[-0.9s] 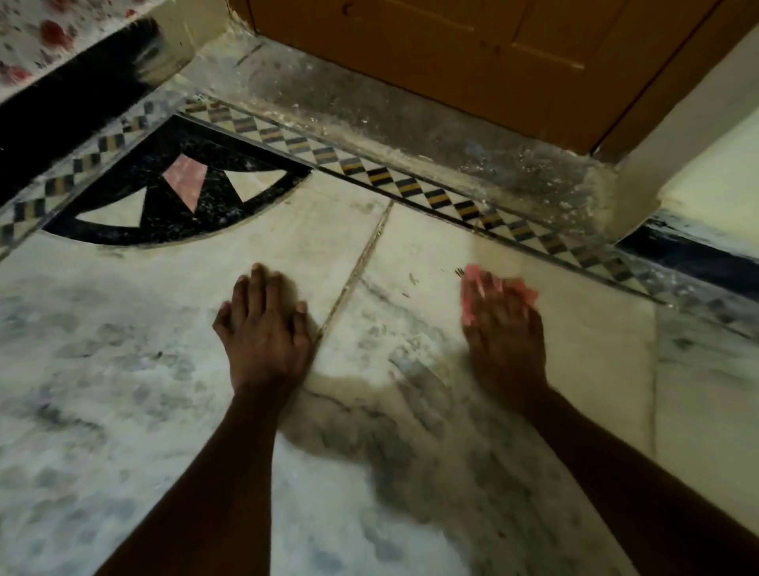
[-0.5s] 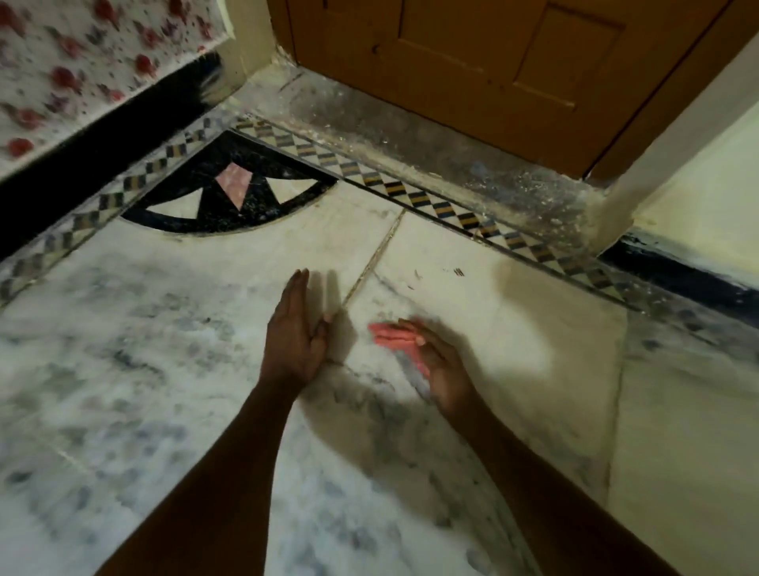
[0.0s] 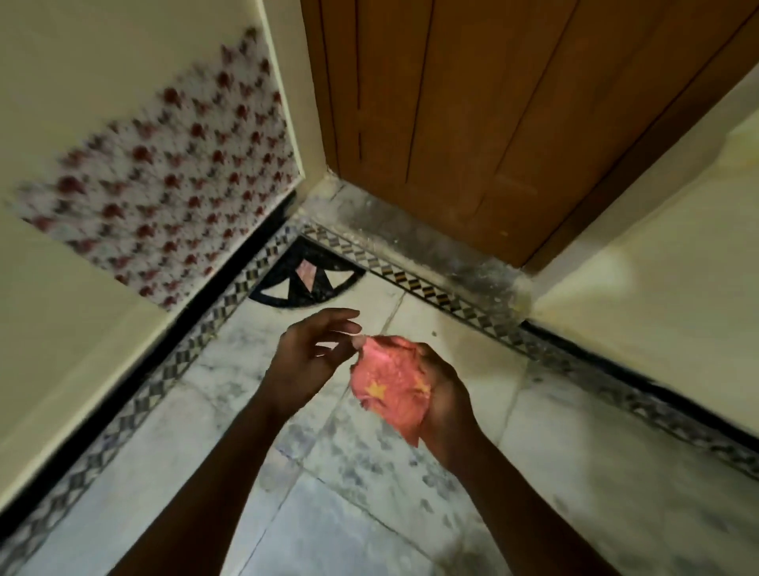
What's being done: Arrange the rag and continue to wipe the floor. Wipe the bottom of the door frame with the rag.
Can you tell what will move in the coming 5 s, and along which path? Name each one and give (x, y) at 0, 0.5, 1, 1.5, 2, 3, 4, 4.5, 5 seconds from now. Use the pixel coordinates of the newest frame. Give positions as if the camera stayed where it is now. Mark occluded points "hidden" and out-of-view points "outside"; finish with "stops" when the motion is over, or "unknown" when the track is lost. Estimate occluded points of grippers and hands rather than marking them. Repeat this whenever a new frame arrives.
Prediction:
pink rag with yellow stars: (390, 385) hidden hidden hidden hidden hidden hidden hidden outside

